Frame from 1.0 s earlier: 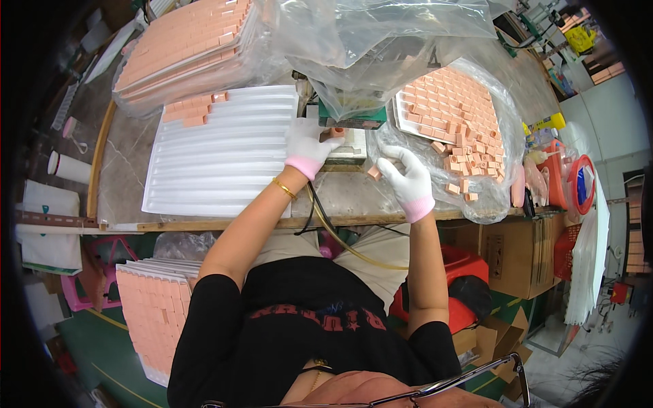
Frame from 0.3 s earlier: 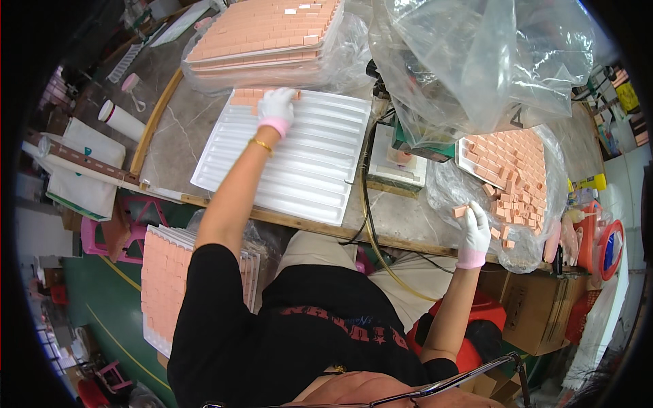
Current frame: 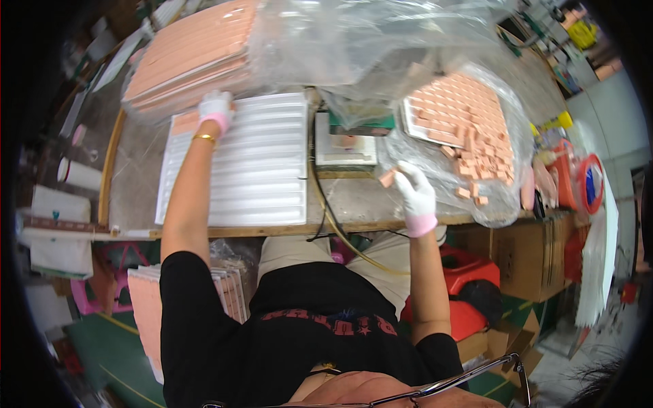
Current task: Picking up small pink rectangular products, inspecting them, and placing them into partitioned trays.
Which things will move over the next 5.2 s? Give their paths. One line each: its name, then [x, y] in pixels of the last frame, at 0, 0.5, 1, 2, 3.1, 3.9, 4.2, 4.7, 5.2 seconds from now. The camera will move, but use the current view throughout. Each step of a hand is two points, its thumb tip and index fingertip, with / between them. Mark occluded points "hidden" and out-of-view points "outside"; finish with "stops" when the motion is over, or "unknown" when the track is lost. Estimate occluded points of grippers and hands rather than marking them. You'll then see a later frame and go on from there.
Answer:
small pink rectangular tube: [348, 142] [348, 142] [348, 142] [348, 142] [358, 171] [359, 178] [363, 182] [362, 186] [356, 186]
small pink rectangular tube: [388, 178] [357, 169] [363, 175] [354, 143] [362, 177] [367, 190] [368, 193] [365, 199] [359, 195]
small pink rectangular tube: [267, 124] [347, 173] [354, 177] [342, 142] [349, 178] [354, 189] [355, 192] [350, 200] [345, 195]
left hand: [230, 106]/[227, 102] [349, 185]/[343, 170] [354, 190]/[352, 172] [333, 153]/[325, 125] [364, 182]/[365, 174] [361, 202]/[359, 173] [360, 208]/[362, 179] [364, 211]/[365, 182] [358, 203]/[359, 187]
right hand: [397, 176]/[398, 165] [366, 170]/[370, 157] [363, 185]/[366, 171] [370, 149]/[380, 134] [365, 192]/[359, 179] [355, 199]/[368, 191] [353, 201]/[374, 198] [407, 185]/[383, 192] [433, 181]/[384, 178]

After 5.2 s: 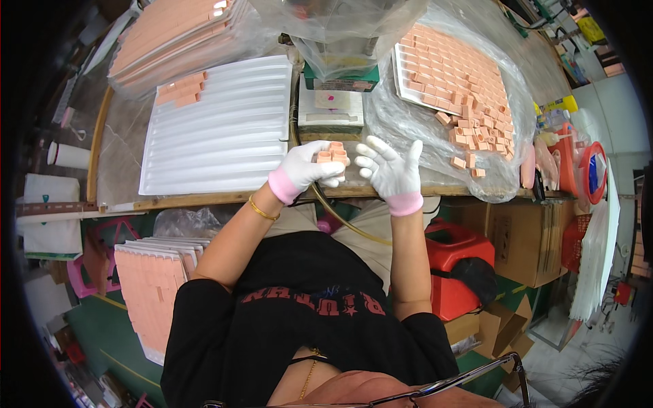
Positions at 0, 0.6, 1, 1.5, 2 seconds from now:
small pink rectangular tube: [336, 147] [143, 239] [148, 364] [154, 349] hidden
small pink rectangular tube: [340, 157] [149, 246] [154, 362] [160, 348] hidden
small pink rectangular tube: [324, 157] [142, 254] [155, 366] [161, 352] hidden
left hand: [338, 165]/[341, 149] [156, 249]/[150, 232] [156, 360]/[148, 361] [157, 349]/[155, 348] [153, 353]/[144, 352]
right hand: [422, 144]/[367, 139] [361, 139]/[360, 144] [394, 119]/[390, 141] [389, 120]/[382, 135] [396, 122]/[385, 132]

